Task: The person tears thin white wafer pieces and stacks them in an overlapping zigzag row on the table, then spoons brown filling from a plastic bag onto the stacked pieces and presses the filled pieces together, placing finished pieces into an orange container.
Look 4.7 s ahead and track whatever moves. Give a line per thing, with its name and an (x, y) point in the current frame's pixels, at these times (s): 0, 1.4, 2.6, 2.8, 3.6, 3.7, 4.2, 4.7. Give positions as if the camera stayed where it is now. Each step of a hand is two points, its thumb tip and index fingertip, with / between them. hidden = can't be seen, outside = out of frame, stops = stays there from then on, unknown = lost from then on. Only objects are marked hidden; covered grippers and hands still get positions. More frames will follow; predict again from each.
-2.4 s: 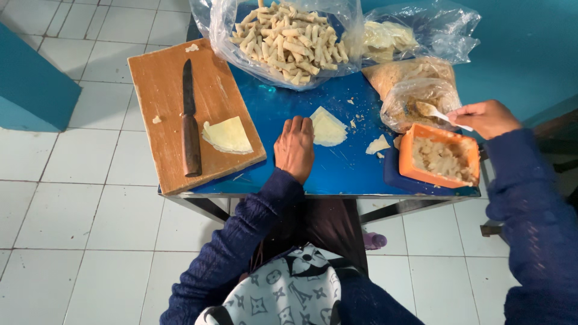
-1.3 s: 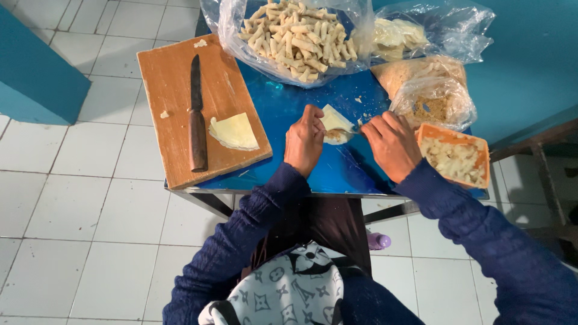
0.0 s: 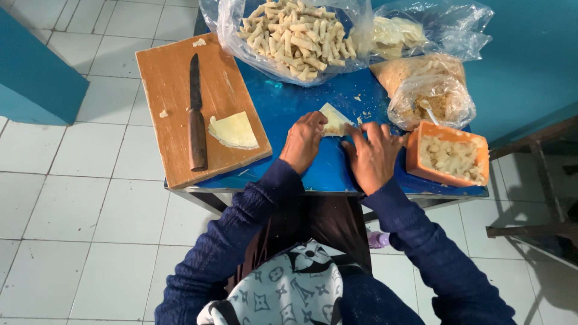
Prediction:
thin white wafer piece: (334, 123) (331, 120) (331, 121) (331, 121) (332, 118) (333, 114) (329, 111) (340, 92)
left hand: (321, 133)/(324, 122) (322, 127)/(325, 125) (327, 129)/(324, 125) (326, 126)/(324, 125) (324, 129)/(326, 121) (322, 122)/(327, 118) (329, 148)/(333, 131) (330, 142)/(333, 128)
right hand: (346, 144)/(347, 128) (333, 134)/(336, 128) (339, 129)/(336, 125) (336, 133)/(337, 127) (337, 124)/(336, 122) (342, 125)/(334, 117) (341, 113)/(327, 101) (338, 89)/(342, 66)

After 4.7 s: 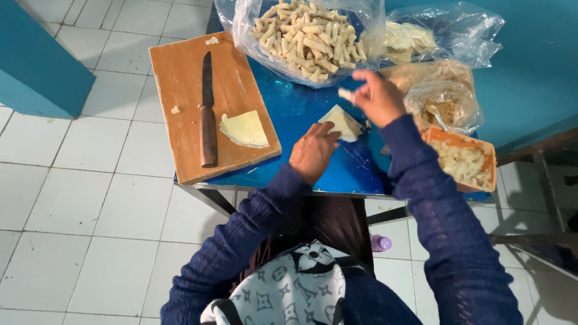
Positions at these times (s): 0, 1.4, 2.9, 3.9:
white plastic spoon: (437, 116) (447, 102) (424, 117) (356, 161)
thin white wafer piece: (341, 122) (332, 151) stops
small stack of white wafer pieces: (344, 126) (335, 156) stops
left hand: (335, 144)/(339, 130) (320, 153)/(319, 137) (311, 159)/(311, 138) (318, 156)/(324, 131)
right hand: (345, 92)/(350, 69) (442, 103)/(455, 90) (442, 125)/(435, 119) (373, 164)/(370, 164)

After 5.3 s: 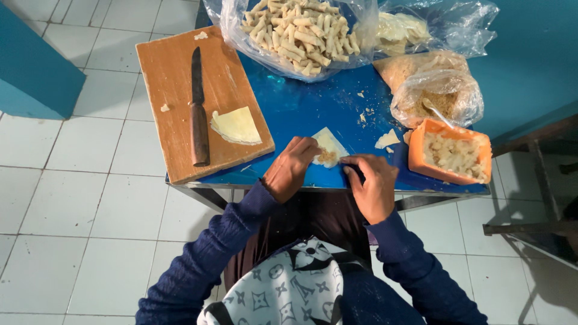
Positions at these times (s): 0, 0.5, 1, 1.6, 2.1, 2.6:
left hand: (310, 160)/(319, 151) (314, 166)/(321, 151) (321, 150)/(321, 148) stops
right hand: (347, 169)/(344, 162) (336, 168)/(336, 151) (335, 147)/(336, 145) (328, 156)/(331, 146) (323, 155)/(329, 152) (327, 151)/(330, 145)

